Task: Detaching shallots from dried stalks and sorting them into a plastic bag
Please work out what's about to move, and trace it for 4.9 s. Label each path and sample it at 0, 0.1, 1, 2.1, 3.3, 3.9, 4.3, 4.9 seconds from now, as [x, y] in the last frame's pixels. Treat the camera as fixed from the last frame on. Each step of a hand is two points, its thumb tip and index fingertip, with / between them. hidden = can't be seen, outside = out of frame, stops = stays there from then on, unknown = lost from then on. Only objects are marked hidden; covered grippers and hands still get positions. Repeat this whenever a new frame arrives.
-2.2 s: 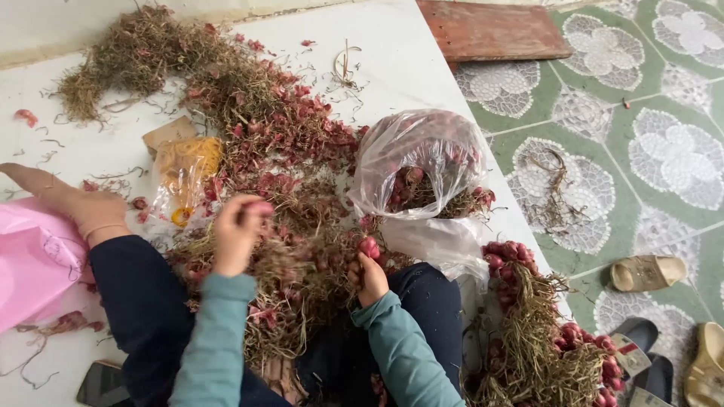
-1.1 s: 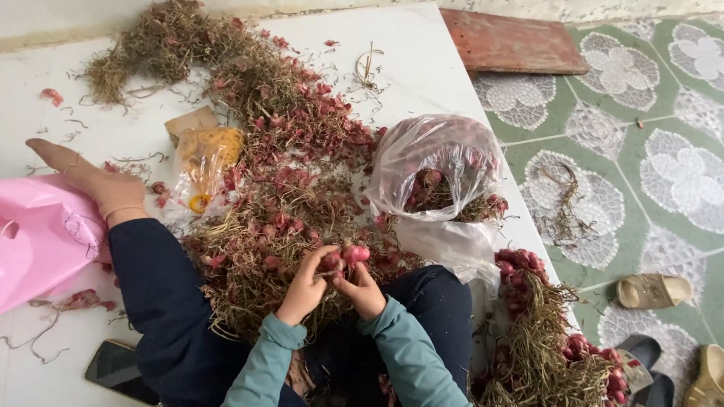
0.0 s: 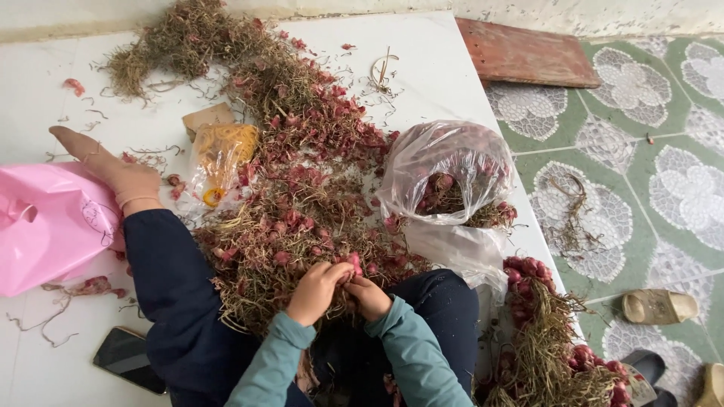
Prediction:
bunch of red shallots with dried stalks: [353, 268] [347, 274] [354, 273] [363, 269] [386, 262] [365, 263] [394, 254] [374, 271]
left hand: [341, 274]/[350, 266] [337, 268]/[347, 265] [344, 265]/[351, 264] [350, 273]/[342, 261] [335, 269]/[333, 250] [341, 261]/[339, 241] [288, 267]/[289, 256] [351, 282]/[355, 266]
right hand: [343, 283]/[343, 282] [340, 288]/[338, 286] [344, 289]/[344, 286] [356, 266]/[351, 275] [379, 250]/[379, 241] [358, 271]/[350, 284] [388, 252]/[380, 260] [350, 274]/[356, 265]

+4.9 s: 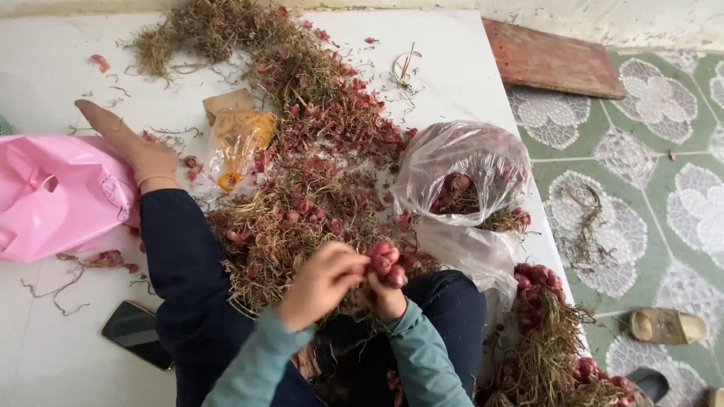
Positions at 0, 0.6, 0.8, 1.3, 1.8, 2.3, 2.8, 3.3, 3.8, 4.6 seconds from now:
bunch of red shallots with dried stalks: [386, 266] [367, 263] [374, 261] [384, 259] [458, 259] [392, 251] [389, 248] [397, 255] [406, 251] [391, 251]
left hand: [363, 275]/[368, 259] [351, 238]/[351, 241] [369, 266]/[364, 238] [323, 215]/[301, 193] [323, 301]/[336, 281] [344, 219]/[345, 222] [345, 223]/[351, 211] [385, 243]/[385, 238] [372, 269]/[371, 268] [304, 216]/[287, 211]
right hand: [362, 267]/[368, 258] [350, 273]/[349, 277] [356, 269]/[353, 279] [379, 248]/[365, 261] [456, 252]/[451, 262] [381, 251]/[375, 260] [377, 250]/[371, 258] [379, 256]/[375, 266] [405, 250]/[418, 236] [386, 247]/[381, 256]

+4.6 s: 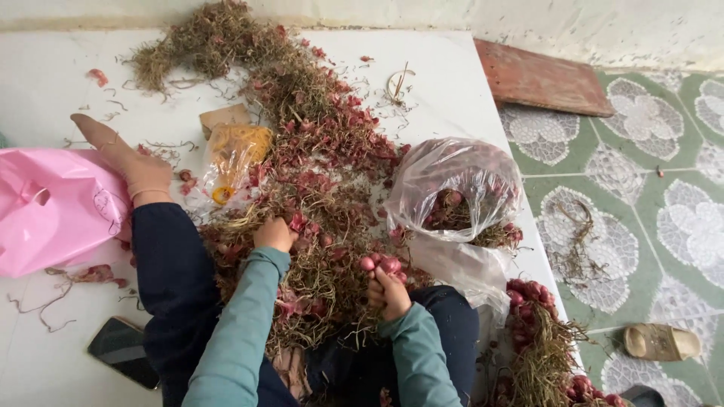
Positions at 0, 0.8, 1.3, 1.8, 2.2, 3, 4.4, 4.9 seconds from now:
left hand: [297, 233]/[280, 227] [304, 235]/[314, 228] [376, 261]/[371, 261] [304, 211]/[306, 205] [295, 223]/[296, 212] [298, 223]/[302, 212] [367, 271]/[363, 259] [363, 257]/[358, 262]
right hand: [378, 265]/[373, 275] [377, 268]/[371, 275] [369, 274]/[367, 286] [392, 256]/[385, 265] [386, 260]/[378, 267] [382, 265]/[379, 270] [368, 268]/[355, 275] [360, 272]/[358, 294]

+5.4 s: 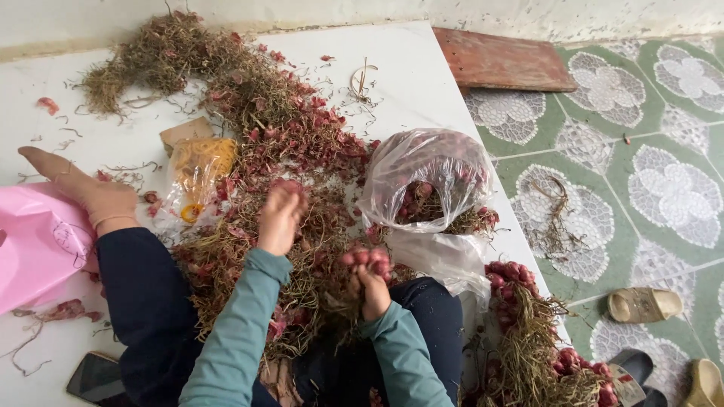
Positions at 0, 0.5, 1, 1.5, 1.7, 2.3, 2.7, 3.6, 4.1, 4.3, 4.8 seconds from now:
bunch of red shallots with dried stalks: [368, 263] [375, 259] [376, 257] [377, 258] [374, 258] [357, 275] [354, 273] [366, 261] [363, 265] [360, 268] [401, 267]
left hand: [297, 194]/[296, 185] [306, 239]/[305, 230] [300, 249]/[294, 233] [234, 192]/[246, 186] [301, 227]/[309, 231] [352, 250]/[342, 254] [340, 240]/[347, 242] [320, 232]/[316, 222] [357, 259]/[348, 265] [326, 217]/[327, 217] [305, 285]/[305, 271]
right hand: [364, 261]/[359, 270] [371, 260]/[365, 267] [371, 258]/[366, 263] [372, 260]/[367, 265] [367, 261]/[361, 267] [338, 283]/[342, 289] [345, 274]/[343, 281] [366, 258]/[351, 270] [345, 273]/[342, 284] [347, 267]/[345, 271] [406, 262]/[396, 275]

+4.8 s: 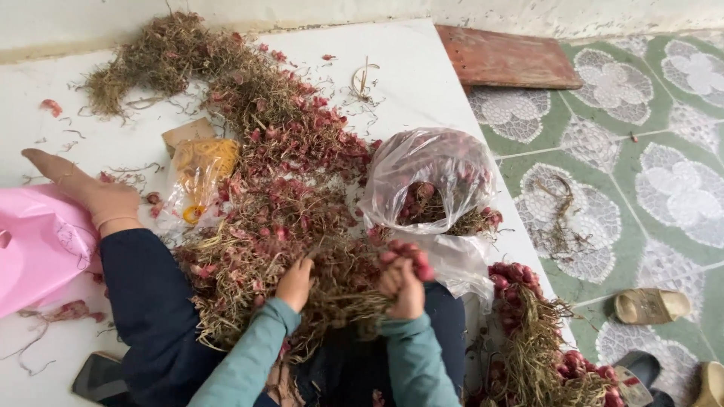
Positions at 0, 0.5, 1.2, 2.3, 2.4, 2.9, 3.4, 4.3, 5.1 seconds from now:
bunch of red shallots with dried stalks: [406, 261] [404, 256] [370, 269] [403, 292] [371, 293] [343, 298] [353, 289] [339, 296] [334, 304]
left hand: [310, 279]/[309, 264] [344, 267]/[342, 271] [345, 264]/[353, 255] [294, 272]/[292, 279] [274, 230]/[281, 230] [282, 222]/[269, 207] [227, 240]/[189, 242] [320, 281]/[322, 291] [303, 291]/[310, 278]
right hand: [411, 256]/[400, 269] [409, 254]/[400, 267] [356, 278]/[355, 279] [395, 304]/[403, 280] [356, 310]/[370, 278] [334, 310]/[331, 321] [340, 297]/[333, 299] [329, 310]/[322, 304] [326, 323]/[316, 303]

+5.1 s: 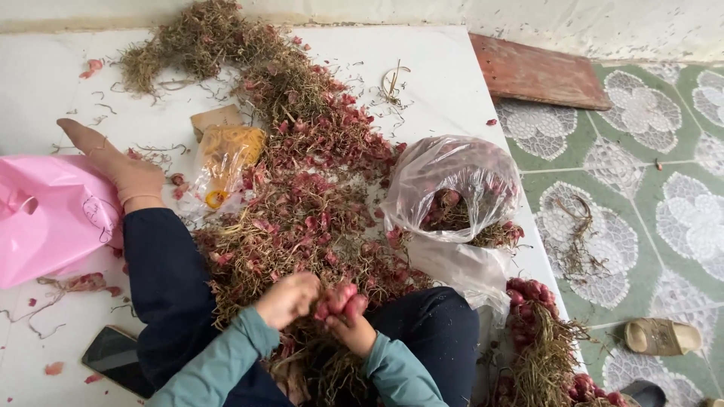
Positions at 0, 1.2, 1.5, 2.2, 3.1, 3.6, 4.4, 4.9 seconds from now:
bunch of red shallots with dried stalks: [340, 304] [365, 289] [344, 304] [334, 306] [332, 314] [331, 314] [337, 310] [337, 307]
left hand: [311, 289]/[319, 276] [301, 313]/[293, 310] [326, 326]/[315, 324] [298, 218]/[288, 210] [321, 280]/[311, 285] [344, 202]/[339, 207] [349, 211]/[351, 194] [276, 209]/[295, 204]
right hand: [331, 323]/[323, 302] [351, 296]/[344, 280] [330, 318]/[321, 333] [326, 313]/[315, 314] [320, 326]/[319, 335] [319, 323]/[315, 342] [325, 319]/[325, 334] [326, 315]/[315, 318]

